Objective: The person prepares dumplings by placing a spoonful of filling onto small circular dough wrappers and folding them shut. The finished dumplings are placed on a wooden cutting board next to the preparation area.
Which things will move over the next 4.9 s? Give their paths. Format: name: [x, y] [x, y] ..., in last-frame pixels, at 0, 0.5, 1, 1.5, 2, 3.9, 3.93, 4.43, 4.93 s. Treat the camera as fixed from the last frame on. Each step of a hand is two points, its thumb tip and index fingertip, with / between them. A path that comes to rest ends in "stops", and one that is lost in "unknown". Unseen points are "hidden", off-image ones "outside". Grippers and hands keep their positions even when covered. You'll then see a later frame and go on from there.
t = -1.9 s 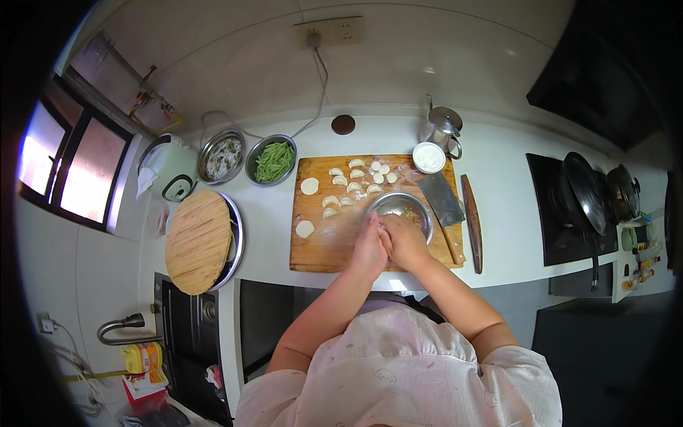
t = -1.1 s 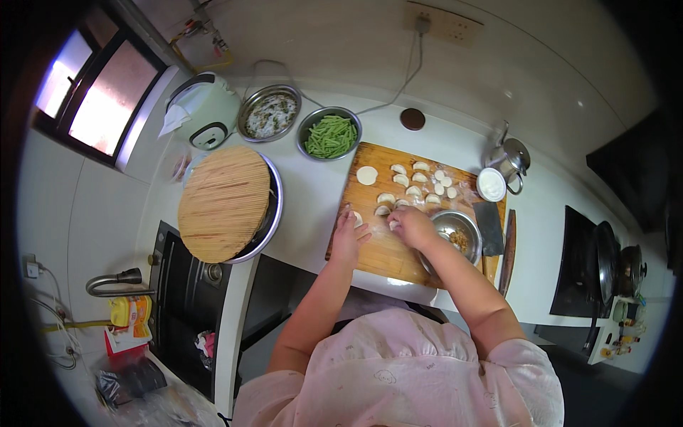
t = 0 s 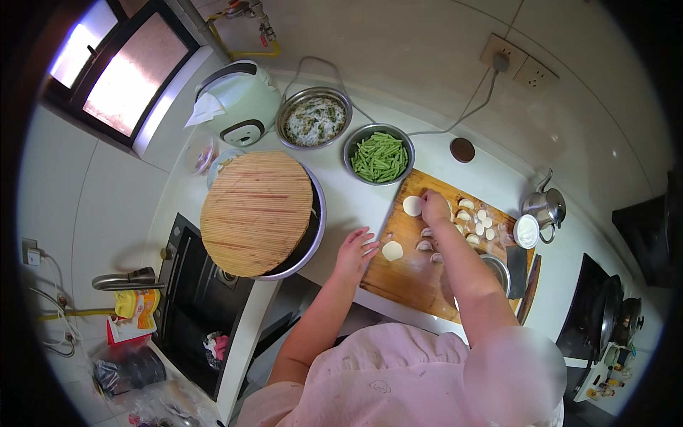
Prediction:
round dough wrapper: [413, 206] [409, 240] [443, 266] [435, 276] [438, 287] [443, 290] [443, 290] [443, 288] [451, 277]
metal spoon: hidden hidden [480, 299] [483, 300] [503, 292] [490, 316] [490, 317] [481, 313] [499, 306]
left hand: [366, 235]/[367, 230] [392, 225]/[410, 224] [439, 258]/[444, 251] [433, 267]/[436, 262] [440, 283]/[439, 274] [447, 289]/[444, 280] [448, 289]/[445, 280] [447, 288]/[445, 278] [445, 270]/[450, 263]
right hand: [422, 199]/[424, 200] [420, 241]/[419, 237] [503, 312]/[502, 305] [481, 322]/[480, 314] [503, 302]/[504, 295] [495, 322]/[491, 319] [494, 323]/[490, 320] [485, 317]/[478, 314] [507, 309]/[500, 303]

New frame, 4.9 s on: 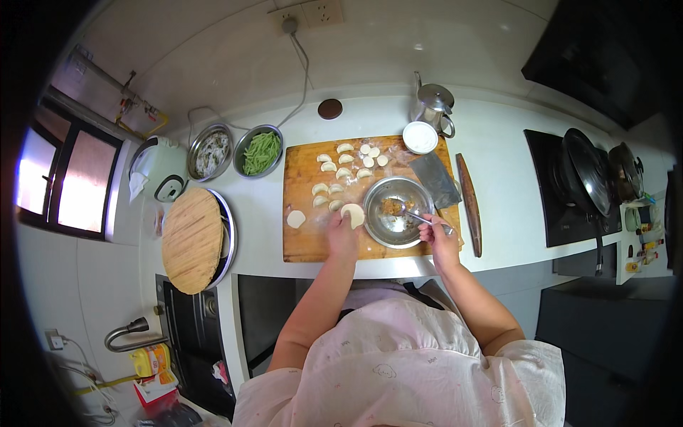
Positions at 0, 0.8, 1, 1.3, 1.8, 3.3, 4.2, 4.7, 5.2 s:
round dough wrapper: [353, 215] [387, 204] [383, 202] [381, 204] [383, 206] [388, 217] [380, 208] [381, 210] [370, 206]
metal spoon: [422, 219] [406, 221] [407, 219] [405, 220] [416, 220] [419, 209] [430, 204] [418, 205] [426, 210]
left hand: [347, 212]/[351, 204] [372, 195]/[386, 188] [366, 195]/[381, 187] [362, 196]/[380, 190] [365, 195]/[383, 191] [374, 197]/[394, 200] [364, 196]/[382, 192] [366, 197]/[385, 195] [348, 195]/[373, 192]
right hand: [434, 218]/[424, 217] [412, 243]/[407, 231] [413, 244]/[407, 231] [415, 245]/[410, 233] [427, 240]/[422, 231] [435, 207]/[431, 209] [453, 193]/[445, 197] [436, 195]/[430, 200] [437, 204]/[430, 205]

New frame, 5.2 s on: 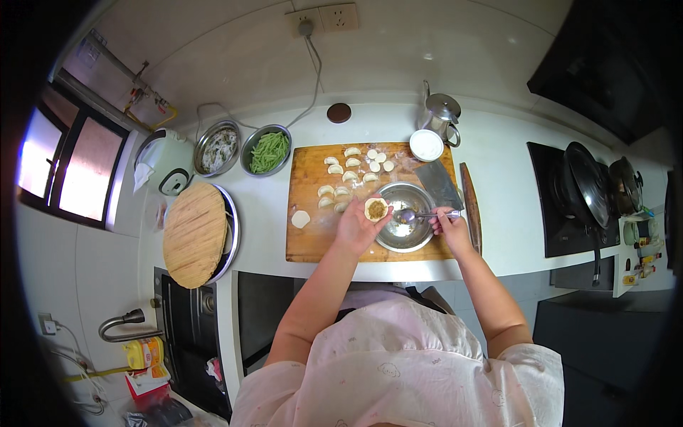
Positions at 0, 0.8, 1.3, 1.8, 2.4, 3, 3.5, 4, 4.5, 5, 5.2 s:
round dough wrapper: [376, 209] [389, 214] [396, 218] [400, 226] [398, 211] [402, 208] [400, 212] [401, 215] stops
left hand: [355, 197]/[379, 196] [371, 198]/[393, 199] [386, 204]/[403, 206] [408, 234]/[413, 211] [400, 217]/[405, 200] [405, 214]/[407, 196] [402, 218]/[405, 201] [406, 222]/[408, 202] [396, 218]/[403, 200] [404, 225]/[409, 201] [402, 228]/[406, 201]
right hand: [440, 211]/[434, 212] [426, 229]/[428, 217] [410, 228]/[412, 222] [412, 227]/[417, 221] [409, 217]/[410, 207] [416, 208]/[415, 205] [412, 215]/[412, 206] [416, 213]/[416, 208] [412, 220]/[413, 206] stops

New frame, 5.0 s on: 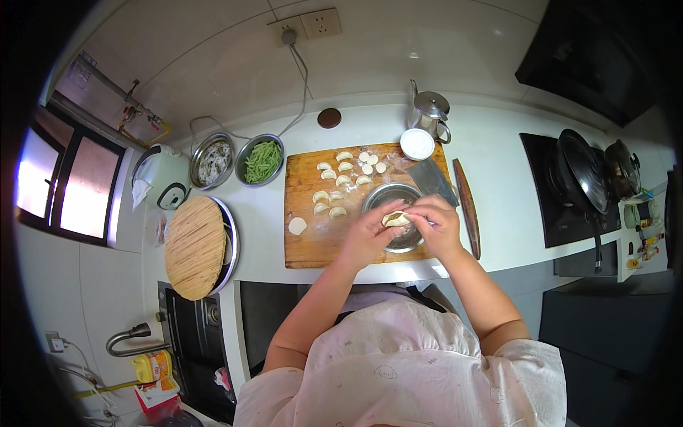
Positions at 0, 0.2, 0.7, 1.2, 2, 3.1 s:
left hand: [397, 225]/[401, 201] [395, 228]/[399, 201] [391, 234]/[397, 207] [404, 233]/[406, 214] [404, 236]/[405, 219] [407, 232]/[412, 221]

